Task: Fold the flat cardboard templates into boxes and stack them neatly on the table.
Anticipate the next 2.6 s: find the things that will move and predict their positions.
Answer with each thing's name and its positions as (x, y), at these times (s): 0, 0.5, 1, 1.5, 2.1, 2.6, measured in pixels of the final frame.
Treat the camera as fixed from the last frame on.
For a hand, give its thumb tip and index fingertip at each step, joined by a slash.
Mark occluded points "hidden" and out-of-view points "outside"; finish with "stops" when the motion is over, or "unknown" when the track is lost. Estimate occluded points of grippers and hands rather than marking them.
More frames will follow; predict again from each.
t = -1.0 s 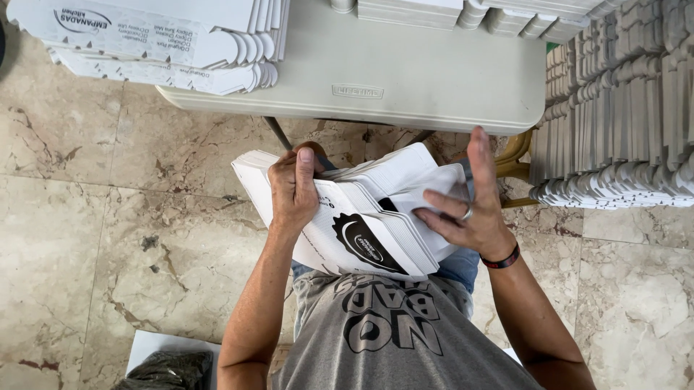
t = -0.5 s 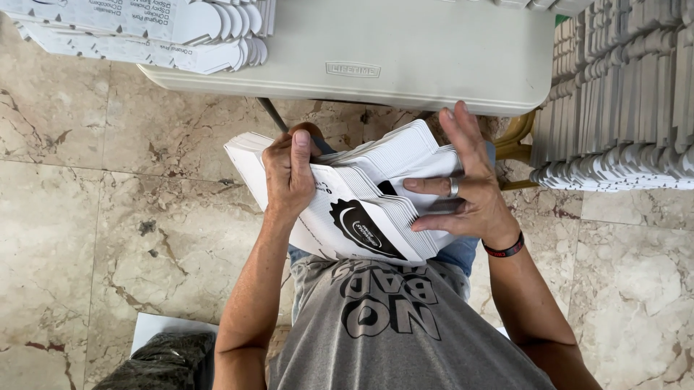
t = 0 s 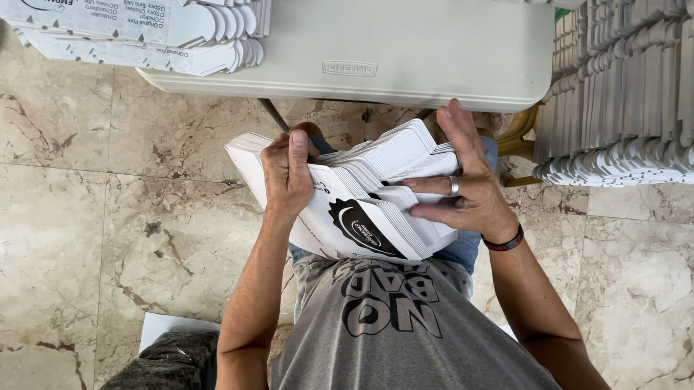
stack of white printed cardboard box templates: (352, 196) (348, 197) (346, 199) (347, 201) (370, 203) (369, 199)
left hand: (297, 133)/(320, 157) (299, 134)/(321, 158) (300, 136)/(322, 158) (301, 133)/(324, 157) (449, 123)/(412, 142) (463, 188)/(468, 170)
right hand: (407, 210)/(407, 185) (403, 232)/(394, 192) (399, 225)/(396, 190) (404, 206)/(411, 176) (446, 190)/(484, 158) (451, 183)/(475, 156)

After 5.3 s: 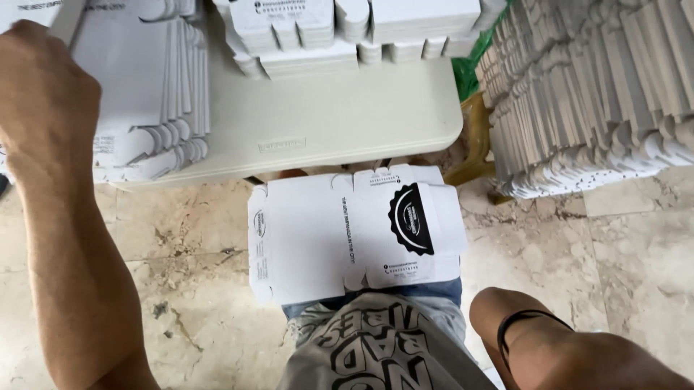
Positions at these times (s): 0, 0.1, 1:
stack of white printed cardboard box templates: (356, 232) (356, 232) (331, 223)
left hand: (41, 54)/(52, 78) outside (281, 325)/(289, 316)

